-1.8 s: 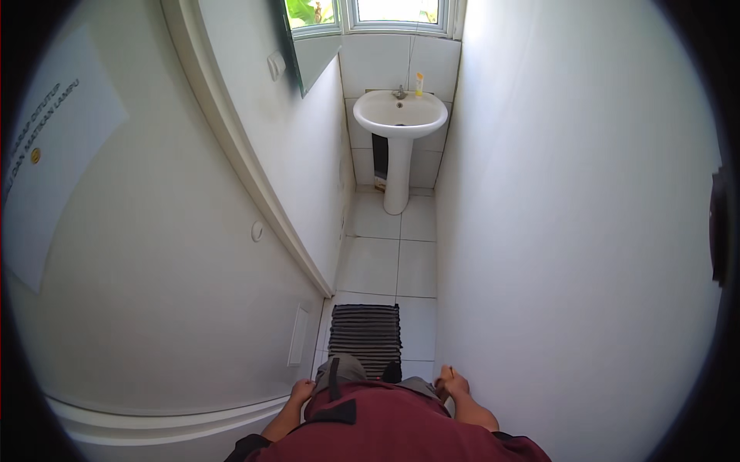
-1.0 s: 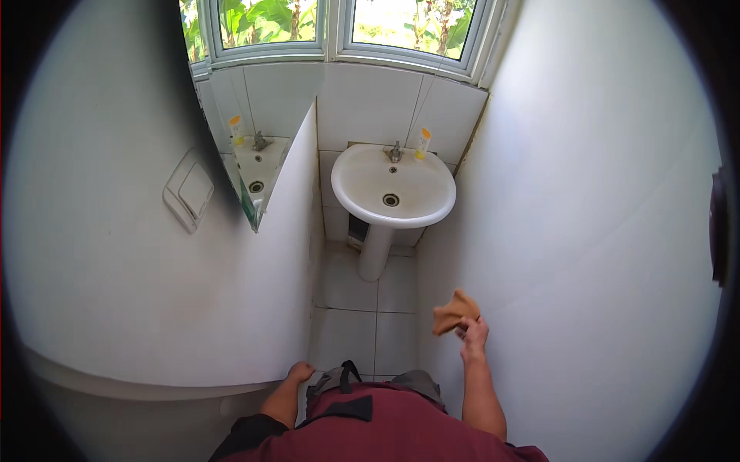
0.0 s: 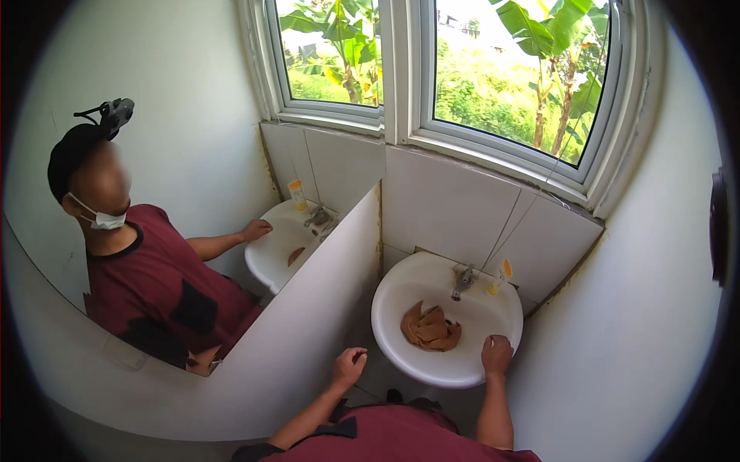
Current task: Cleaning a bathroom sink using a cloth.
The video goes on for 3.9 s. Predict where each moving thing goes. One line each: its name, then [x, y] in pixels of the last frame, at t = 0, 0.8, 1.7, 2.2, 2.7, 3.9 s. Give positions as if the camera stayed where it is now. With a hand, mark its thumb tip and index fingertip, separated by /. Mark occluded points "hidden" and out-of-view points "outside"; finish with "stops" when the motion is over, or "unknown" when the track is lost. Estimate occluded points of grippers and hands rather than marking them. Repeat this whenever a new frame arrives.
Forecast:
left hand: [364, 355]/[364, 351] [406, 333]/[401, 336] [408, 332]/[403, 335] [417, 313]/[418, 309] [462, 297]/[425, 302] [442, 354]/[446, 330]
right hand: [489, 338]/[491, 338] [502, 336]/[510, 330] stops

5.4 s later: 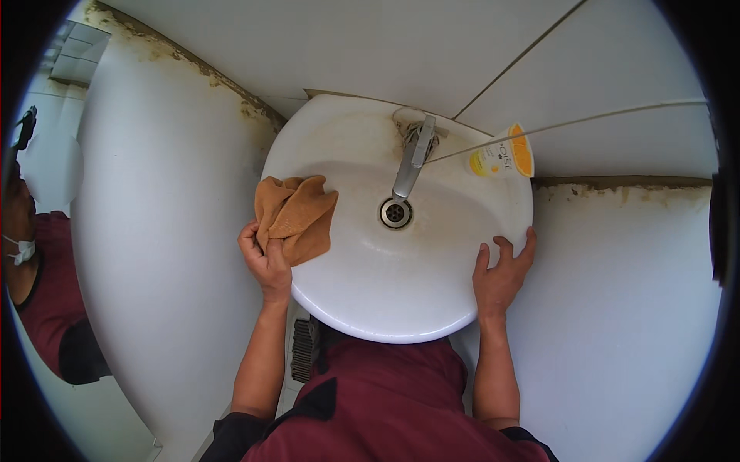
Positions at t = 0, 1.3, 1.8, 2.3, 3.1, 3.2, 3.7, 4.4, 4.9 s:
orange-brown cloth: [296, 217] hidden [312, 209] [312, 209] [313, 209] [313, 208] [313, 208] [313, 209] [319, 210]
metal faucet lever: [424, 139] [431, 124] [434, 129] [435, 133] [429, 128] [430, 129] [431, 140] stops
right hand: [489, 248]/[501, 241] [432, 146]/[440, 134] [436, 204]/[432, 203] [436, 165]/[438, 156] [429, 144]/[435, 130] [431, 141]/[435, 130] [402, 187]/[394, 194] [391, 191]/[385, 204] [358, 205]/[352, 197]

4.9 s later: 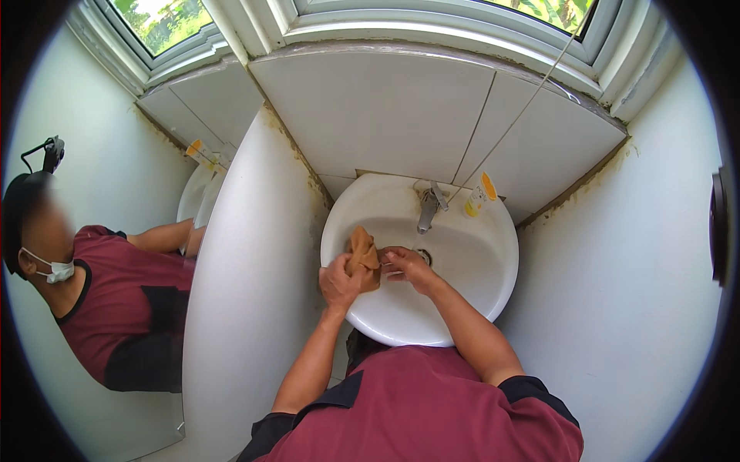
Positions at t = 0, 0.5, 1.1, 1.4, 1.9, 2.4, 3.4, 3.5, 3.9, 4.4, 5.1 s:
orange-brown cloth: [363, 258] [422, 294] [405, 279] [413, 285] [408, 286] [422, 279] [413, 280] [413, 282] [414, 276] [412, 284] [424, 284]
left hand: [363, 266]/[353, 259] [404, 276]/[399, 272] [398, 254]/[397, 252] [398, 272]/[388, 259] [397, 262]/[395, 259] [390, 272]/[390, 261] [401, 247]/[409, 250] [407, 250]/[412, 252] [396, 245]/[398, 249] [410, 249]/[417, 255] [401, 232]/[403, 240]
right hand: [392, 251]/[386, 251] [427, 277]/[423, 272] [411, 268]/[411, 262] [424, 263]/[424, 261] [414, 274]/[415, 269] [439, 255]/[429, 249] [421, 267]/[426, 247] [419, 266]/[422, 254] [424, 254]/[429, 248] [417, 245]/[418, 252] [391, 261]/[404, 253]

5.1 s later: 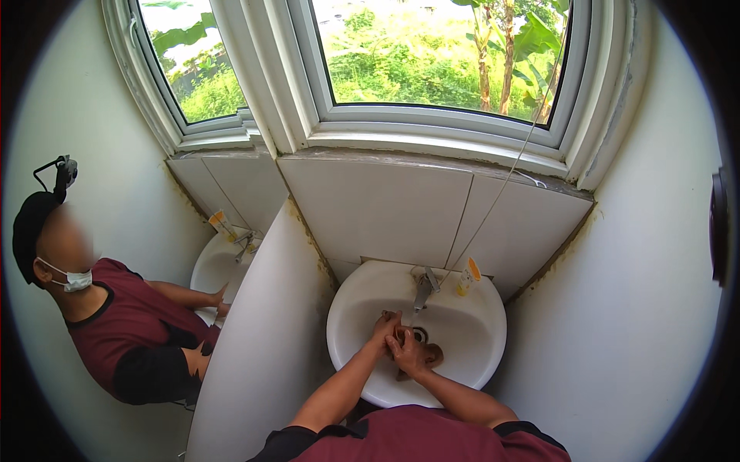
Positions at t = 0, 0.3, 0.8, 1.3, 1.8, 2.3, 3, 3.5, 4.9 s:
orange-brown cloth: [420, 357] [415, 359] [418, 362] [413, 361] [405, 349] [407, 355] [408, 354] [401, 355] [410, 354]
left hand: [399, 312]/[401, 319] [399, 316]/[400, 321] [399, 323]/[410, 328] [407, 318]/[417, 325] [395, 315]/[396, 316] [398, 315]/[401, 322] [399, 315]/[403, 323] [393, 316]/[398, 320] [388, 324]/[390, 326]
right hand: [390, 336]/[402, 330] [392, 343]/[403, 334] [396, 327]/[403, 327] [406, 318]/[411, 324] [406, 338]/[410, 339] [404, 333]/[408, 327] [407, 336]/[405, 330] [396, 333]/[399, 331] [408, 328]/[417, 318]

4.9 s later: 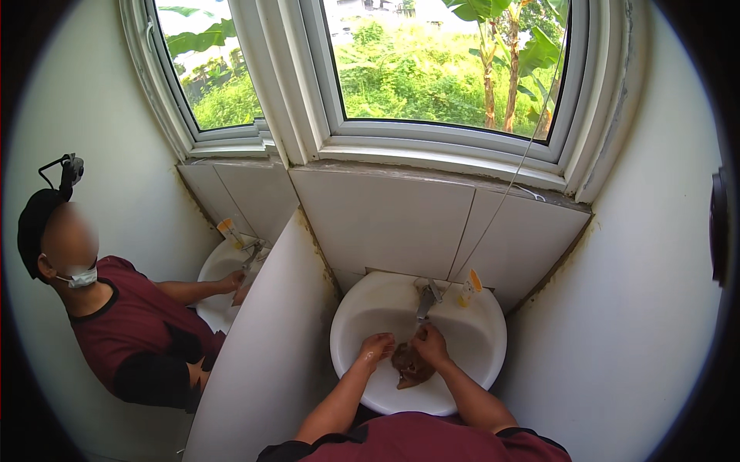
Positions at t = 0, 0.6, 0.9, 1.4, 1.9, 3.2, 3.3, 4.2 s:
orange-brown cloth: [412, 364] [400, 358] [409, 360] [399, 351] [411, 365] [413, 356] [411, 358] [400, 350]
left hand: [390, 334]/[392, 336] [391, 334]/[401, 335] [401, 331]/[409, 333] [374, 326]/[388, 325] [393, 332]/[407, 337] [390, 339]/[393, 335] [394, 335]/[400, 333] [391, 324]/[400, 326]
right hand: [410, 338]/[419, 329] [402, 351]/[412, 335] [410, 339]/[408, 329] [414, 332]/[408, 334] [385, 351]/[391, 353] [420, 335]/[422, 330] [412, 341]/[419, 332] [401, 343]/[403, 340]

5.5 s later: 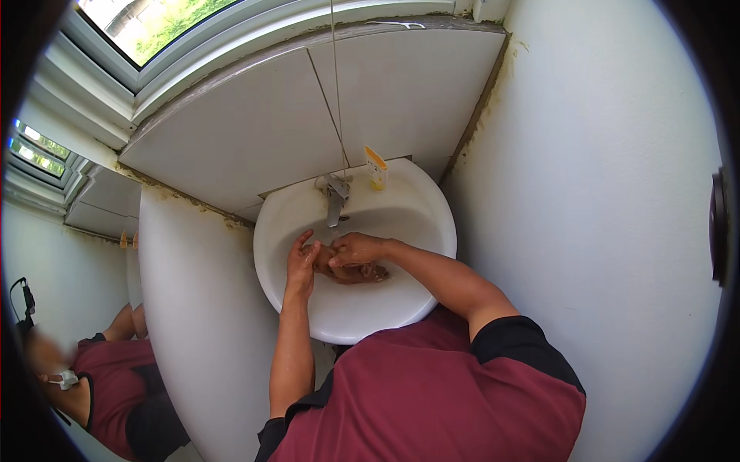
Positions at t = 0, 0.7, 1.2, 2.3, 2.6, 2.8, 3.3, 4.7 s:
orange-brown cloth: [348, 269] [339, 258] [356, 254] [351, 257] [352, 257] [326, 260] [333, 275] [345, 274]
left hand: [320, 244]/[315, 233] [310, 240]/[326, 241] [332, 242]/[347, 243] [322, 252]/[318, 247] [320, 260]/[322, 258] [330, 269]/[336, 266] [331, 276]/[331, 265] [330, 265]/[347, 266]
right hand: [330, 257]/[334, 248] [334, 254]/[335, 249] [325, 261]/[333, 262] [356, 264]/[358, 256] [338, 263]/[341, 257] [322, 275]/[326, 267] [336, 278]/[323, 263] [333, 277]/[329, 267]

